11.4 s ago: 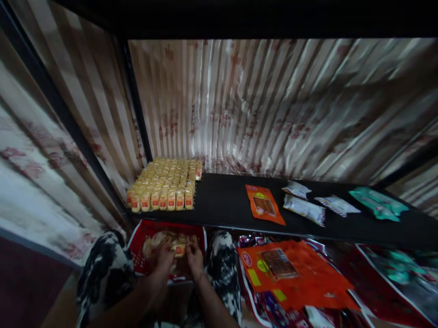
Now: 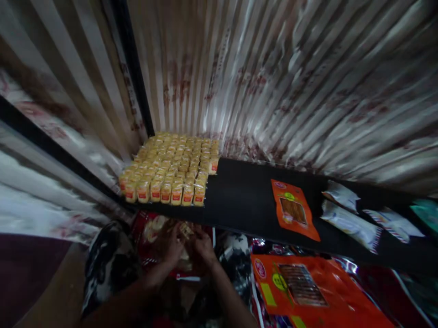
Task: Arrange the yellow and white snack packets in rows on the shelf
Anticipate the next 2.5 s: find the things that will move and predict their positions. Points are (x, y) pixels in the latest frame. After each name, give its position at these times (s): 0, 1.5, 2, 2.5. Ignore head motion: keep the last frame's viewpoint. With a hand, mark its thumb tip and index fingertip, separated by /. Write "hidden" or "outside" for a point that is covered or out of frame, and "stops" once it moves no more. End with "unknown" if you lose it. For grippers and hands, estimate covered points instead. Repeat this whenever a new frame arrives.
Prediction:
yellow snack packet with red label: (185, 232) (227, 208) (220, 172) (215, 168)
left hand: (182, 238)/(183, 223) (217, 219)/(213, 213) unknown
right hand: (190, 233)/(188, 230) (229, 211)/(227, 204) (221, 178)/(222, 175) (216, 173)/(217, 168)

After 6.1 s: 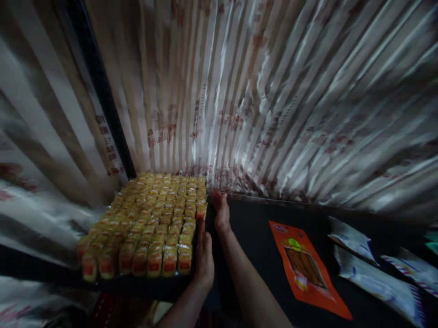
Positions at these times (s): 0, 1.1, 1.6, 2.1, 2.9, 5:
yellow snack packet with red label: hidden hidden hidden outside outside (199, 224)
right hand: (225, 195)/(214, 192) outside (156, 307)/(154, 311) outside outside/(192, 315) (207, 232)/(205, 226)

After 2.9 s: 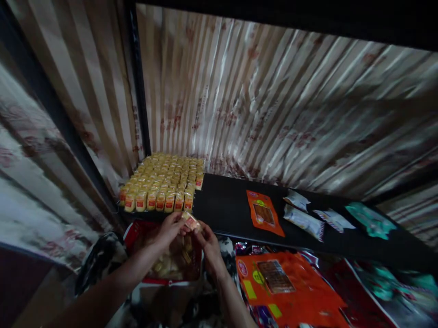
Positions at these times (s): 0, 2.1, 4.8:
yellow snack packet with red label: (191, 222) (200, 185) (198, 186)
left hand: (190, 217)/(188, 217) (205, 195)/(202, 190) (163, 239)/(161, 240)
right hand: (196, 228)/(196, 221) (205, 189)/(203, 187) (177, 236)/(175, 238)

